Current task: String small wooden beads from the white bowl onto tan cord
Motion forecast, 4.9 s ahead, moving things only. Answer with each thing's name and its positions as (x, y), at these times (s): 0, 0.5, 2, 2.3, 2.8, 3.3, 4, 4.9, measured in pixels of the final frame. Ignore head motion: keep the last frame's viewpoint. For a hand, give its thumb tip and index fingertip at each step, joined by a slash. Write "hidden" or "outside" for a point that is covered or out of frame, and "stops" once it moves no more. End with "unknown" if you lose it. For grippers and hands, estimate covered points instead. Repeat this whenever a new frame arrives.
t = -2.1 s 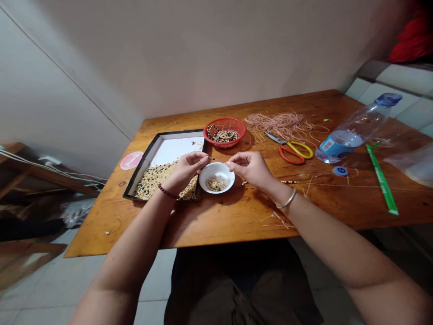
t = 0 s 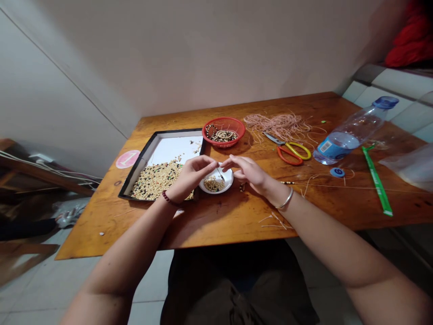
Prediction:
tan cord strung with wooden beads: (284, 182) (287, 182) (282, 182) (278, 181) stops
left hand: (219, 165)/(218, 168) (228, 176)/(226, 178) (224, 172)/(217, 169) (219, 168)/(213, 165) (207, 154)/(201, 150) (217, 161)/(215, 160) (209, 158)/(205, 161) (214, 162)/(207, 163)
right hand: (228, 155)/(221, 167) (229, 155)/(216, 160) (234, 149)/(231, 160) (221, 167)/(220, 167) (224, 161)/(221, 170) (220, 163)/(218, 172) (224, 162)/(226, 174) (220, 167)/(220, 173)

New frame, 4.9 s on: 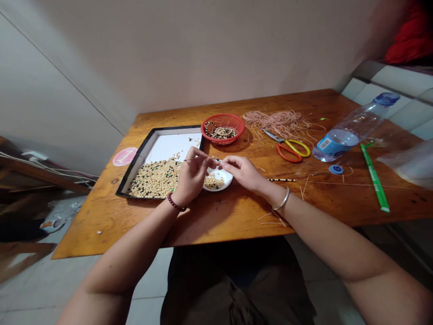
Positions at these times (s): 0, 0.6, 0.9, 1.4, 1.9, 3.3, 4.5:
tan cord strung with wooden beads: (275, 180) (276, 179) (274, 178) (273, 177) (276, 178) (281, 180) (284, 181)
left hand: (213, 159)/(206, 160) (217, 162)/(214, 162) (215, 159)/(212, 160) (220, 164)/(217, 165) (213, 158)/(209, 160) (210, 154)/(205, 156) (214, 171)/(212, 171)
right hand: (219, 164)/(219, 170) (230, 150)/(221, 158) (224, 160)/(222, 167) (220, 164)/(218, 168) (227, 163)/(224, 168) (223, 162)/(222, 164) (233, 149)/(232, 154)

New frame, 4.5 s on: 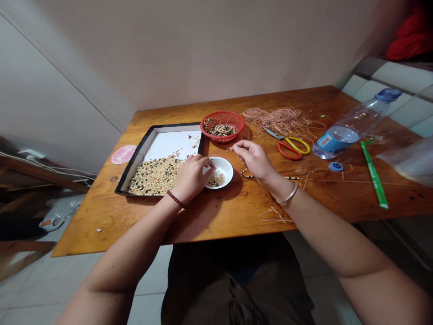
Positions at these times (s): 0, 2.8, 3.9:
tan cord strung with wooden beads: (284, 178) (276, 173) (264, 171)
clear plastic bag with a drink cup: (413, 160) (413, 160) outside
left hand: (213, 168)/(212, 169) (221, 149)/(217, 143) (222, 160)/(218, 166)
right hand: (233, 146)/(232, 151) (225, 151)/(223, 157) (431, 152)/outside

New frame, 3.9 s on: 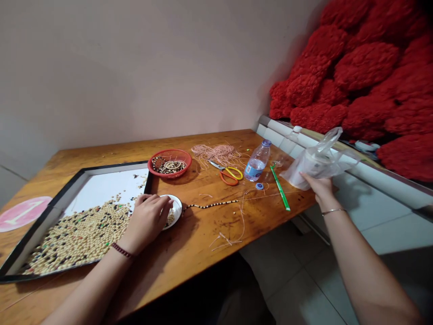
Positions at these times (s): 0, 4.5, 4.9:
clear plastic bag with a drink cup: (314, 163) (310, 161) (302, 158)
right hand: (301, 174)/(315, 168) (301, 167)/(312, 162) (294, 165)/(305, 161)

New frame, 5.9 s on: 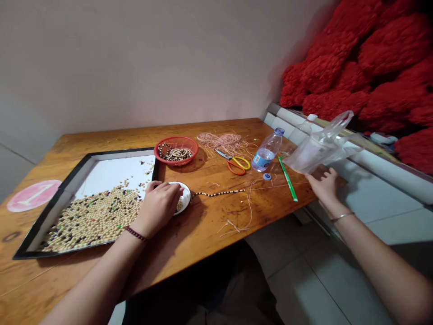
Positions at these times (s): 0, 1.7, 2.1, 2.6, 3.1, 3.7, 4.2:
tan cord strung with wooden beads: (219, 193) (232, 190) (228, 190) (212, 190) (201, 200) (196, 206) (201, 200)
left hand: (182, 191)/(179, 197) (177, 189)/(174, 195) (177, 190)/(175, 196) (177, 190)/(178, 192) (183, 195)/(183, 192) (178, 189)/(178, 189) (187, 197)/(189, 192)

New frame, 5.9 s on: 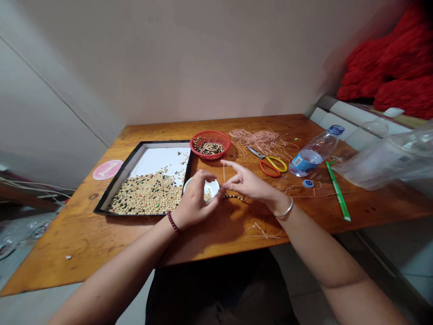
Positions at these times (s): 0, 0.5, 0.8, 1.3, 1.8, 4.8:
tan cord strung with wooden beads: (233, 197) (239, 201) (242, 198) (240, 201) (238, 201) (258, 190)
left hand: (221, 193)/(218, 179) (226, 197)/(228, 197) (218, 187)/(219, 192) (230, 198)/(231, 197) (227, 194)/(223, 199) unknown
right hand: (222, 187)/(221, 163) (230, 197)/(222, 169) (235, 188)/(225, 165) (229, 192)/(217, 171) (228, 192)/(214, 175) (244, 171)/(233, 160)

